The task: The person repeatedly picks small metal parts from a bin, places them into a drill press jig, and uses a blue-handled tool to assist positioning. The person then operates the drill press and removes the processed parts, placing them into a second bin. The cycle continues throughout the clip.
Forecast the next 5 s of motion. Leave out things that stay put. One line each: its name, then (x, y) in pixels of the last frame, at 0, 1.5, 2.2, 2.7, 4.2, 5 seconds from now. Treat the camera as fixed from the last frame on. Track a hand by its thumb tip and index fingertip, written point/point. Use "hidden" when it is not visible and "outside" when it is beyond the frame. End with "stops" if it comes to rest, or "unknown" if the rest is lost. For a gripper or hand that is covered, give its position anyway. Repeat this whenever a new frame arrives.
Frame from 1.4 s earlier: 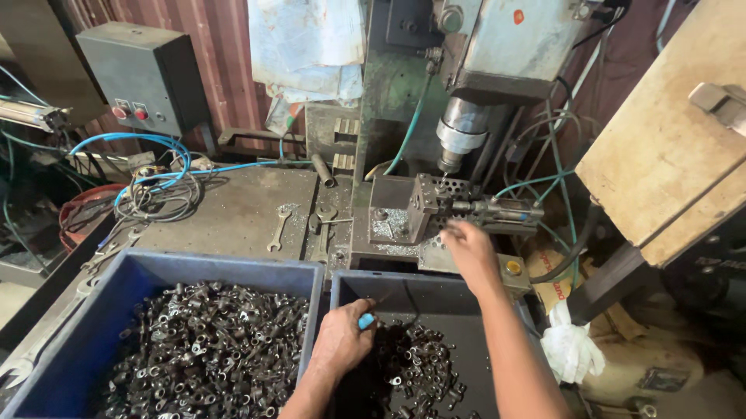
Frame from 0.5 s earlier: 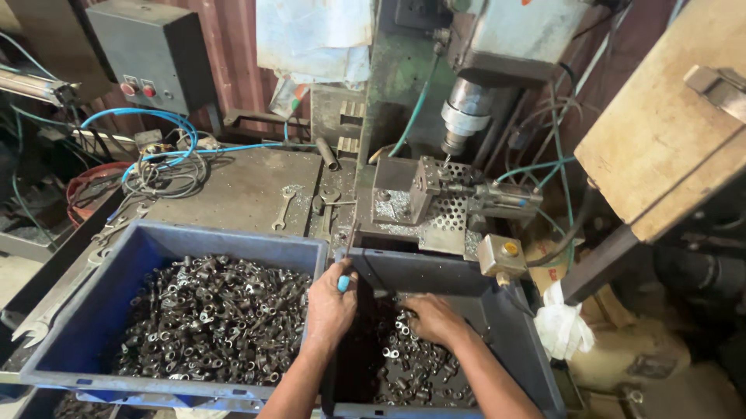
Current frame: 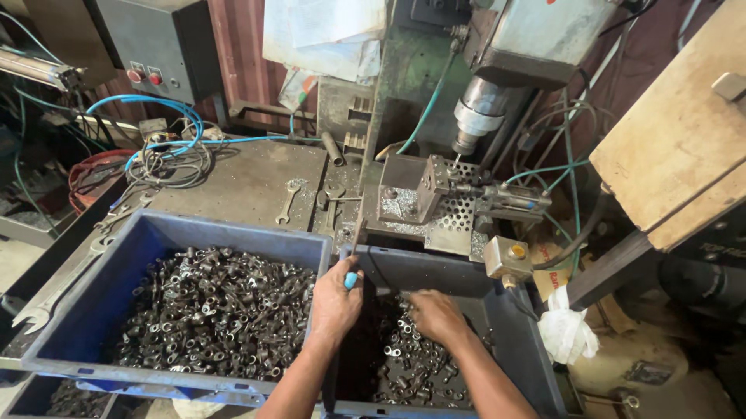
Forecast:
blue-handled screwdriver: (352, 271) (269, 326) (345, 314) (442, 307) (378, 294) (380, 291)
small metal rocker part: hidden hidden (381, 323) (468, 340) (452, 311) (452, 193)
left hand: (359, 272)/(355, 259) (275, 331)/(269, 330) (365, 335)/(360, 316) (434, 334)/(444, 292) (376, 301)/(379, 290) (383, 294)/(382, 283)
right hand: (415, 311)/(409, 298) (439, 364)/(444, 337) (432, 369)/(438, 333) (457, 347)/(450, 336) (459, 318)/(454, 310) (461, 191)/(461, 192)

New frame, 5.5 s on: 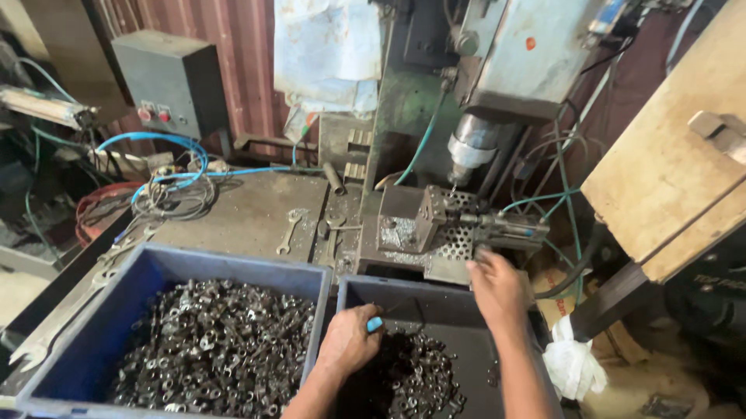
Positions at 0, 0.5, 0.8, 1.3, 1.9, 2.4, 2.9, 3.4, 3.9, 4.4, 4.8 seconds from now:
blue-handled screwdriver: (379, 320) (378, 320) (379, 321) (295, 298) (280, 305) (268, 307) (426, 358) (428, 362) (427, 338) (440, 229) (454, 226)
left hand: (378, 326)/(379, 313) (377, 327)/(378, 314) (377, 326)/(378, 313) (301, 305)/(299, 290) (281, 334)/(278, 338) (286, 328)/(278, 325) (451, 387)/(444, 373) (458, 394)/(449, 381) (439, 372)/(425, 315) (438, 237)/(430, 227) (437, 226)/(432, 226)
right hand: (473, 263)/(480, 251) (502, 286)/(515, 278) (459, 367)/(476, 337) (433, 401)/(441, 380) (434, 406)/(442, 381) (432, 403)/(440, 375) (443, 409)/(445, 367) (444, 400)/(444, 367) (446, 390)/(449, 371) (439, 391)/(440, 372) (434, 395)/(428, 383)

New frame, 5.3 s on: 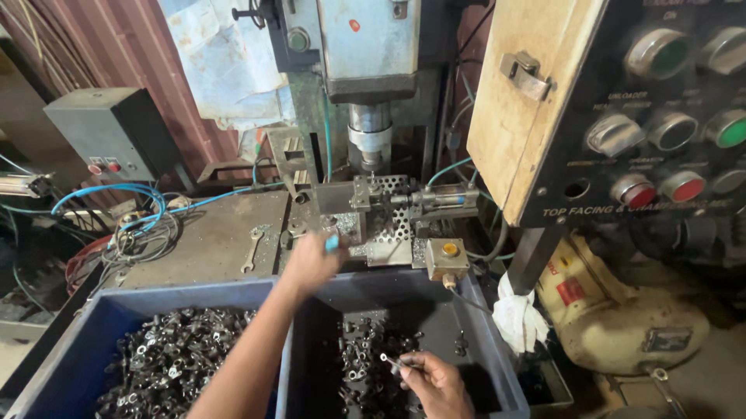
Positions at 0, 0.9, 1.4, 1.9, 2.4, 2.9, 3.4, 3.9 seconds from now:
blue-handled screwdriver: (338, 241) (331, 313) (330, 312) (330, 311) (327, 311) (237, 322) (262, 359) (260, 353)
small metal rocker part: (394, 362) (389, 209) (377, 199) stops
left hand: (345, 253)/(346, 246) (332, 317)/(333, 304) (331, 319)/(333, 303) (328, 318)/(331, 302) (327, 316)/(329, 299) (237, 339)/(241, 331) (261, 369)/(256, 368) (260, 360)/(258, 363)
right hand: (406, 371)/(401, 362) (405, 209)/(406, 209) (395, 220)/(398, 211) (441, 259)/(452, 238) (401, 374)/(409, 342) (397, 377)/(402, 350) stops

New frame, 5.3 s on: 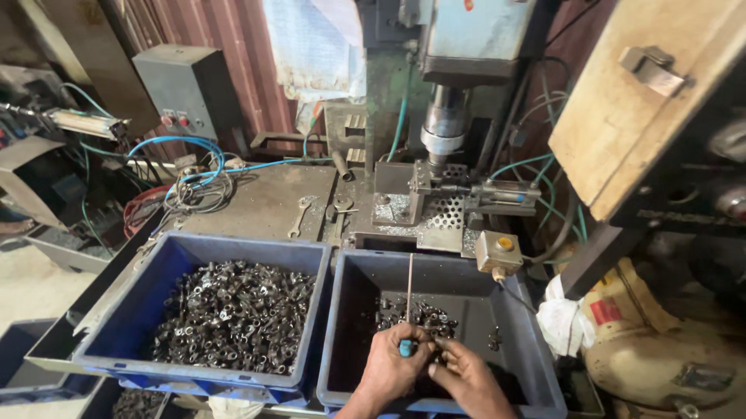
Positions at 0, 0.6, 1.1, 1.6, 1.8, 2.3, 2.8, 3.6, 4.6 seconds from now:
blue-handled screwdriver: (408, 317) (416, 242) (436, 204) (442, 200) (444, 195) (394, 235) (375, 289) stops
small metal rocker part: (436, 350) (452, 346) (456, 339) (450, 342) (453, 340) (441, 341) (446, 290) (445, 195) (438, 186)
left hand: (431, 344)/(425, 343) (416, 258)/(417, 232) (419, 203)/(413, 208) (424, 200)/(419, 204) (428, 199)/(424, 206) (396, 246)/(398, 237) (375, 293)/(377, 280) (378, 285)/(379, 275) (377, 286)/(376, 274)
right hand: (433, 368)/(430, 342) (448, 352)/(449, 342) (447, 349)/(449, 344) (446, 350)/(446, 347) (446, 349)/(446, 346) (449, 348)/(447, 347) (461, 299)/(455, 294) (457, 193)/(458, 194) (486, 259)/(506, 240)

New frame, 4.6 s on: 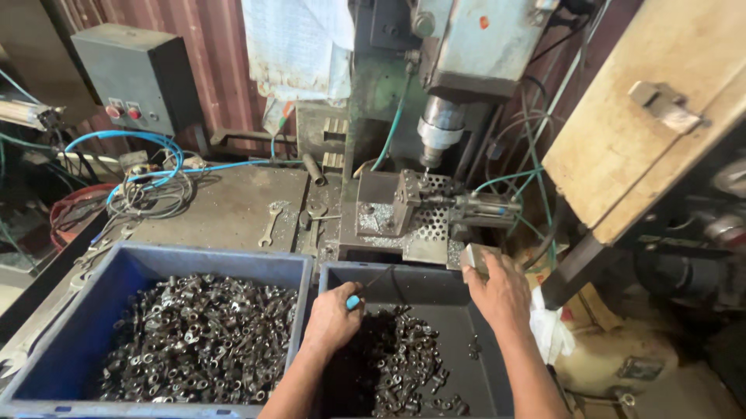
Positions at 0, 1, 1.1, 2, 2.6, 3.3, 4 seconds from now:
blue-handled screwdriver: (358, 297) (247, 290) (242, 289) (248, 302) (220, 305) (399, 355) (391, 246)
small metal rocker part: hidden hidden hidden hidden (261, 318) (439, 360) (446, 362)
left hand: (361, 300)/(359, 287) (250, 302)/(252, 288) (244, 309)/(247, 298) (250, 325)/(248, 334) (255, 321)/(248, 313) (432, 366)/(432, 370) (390, 253)/(390, 245)
right hand: (469, 271)/(487, 252) (404, 388)/(413, 355) (405, 389)/(414, 357) (410, 386)/(418, 357) (405, 386)/(413, 357) (436, 369)/(432, 349) (438, 372)/(434, 358)

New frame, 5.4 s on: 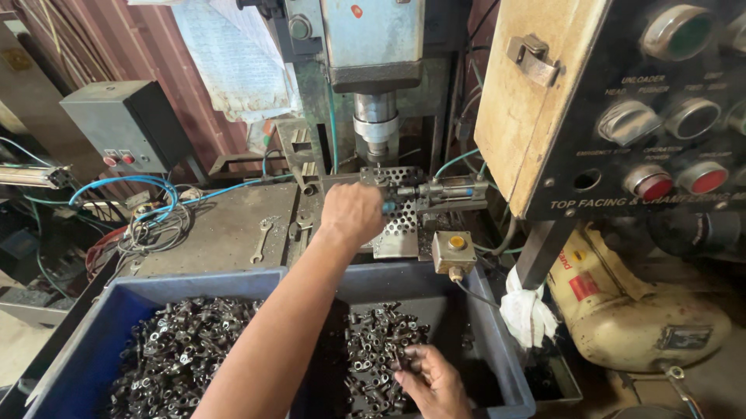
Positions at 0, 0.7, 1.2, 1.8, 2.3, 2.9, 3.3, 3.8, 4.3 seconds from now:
blue-handled screwdriver: (388, 207) (335, 315) (337, 311) (337, 309) (337, 309) (337, 308) (338, 310) (266, 306) (241, 308)
small metal rocker part: (403, 360) (411, 357) (396, 223) (403, 200) (398, 199) (382, 192) stops
left hand: (372, 210)/(370, 211) (333, 319)/(335, 305) (336, 317)/(338, 302) (335, 317)/(337, 301) (336, 315)/(337, 300) (336, 316)/(338, 300) (338, 316)/(338, 299) (265, 318)/(265, 294) (236, 328)/(245, 319)
right hand: (401, 375)/(404, 355) (424, 361)/(420, 356) (410, 220)/(411, 218) (417, 197)/(419, 198) (409, 193)/(411, 191) (451, 253)/(464, 232) (433, 316)/(450, 284) (411, 374)/(419, 346) (408, 380)/(416, 348)

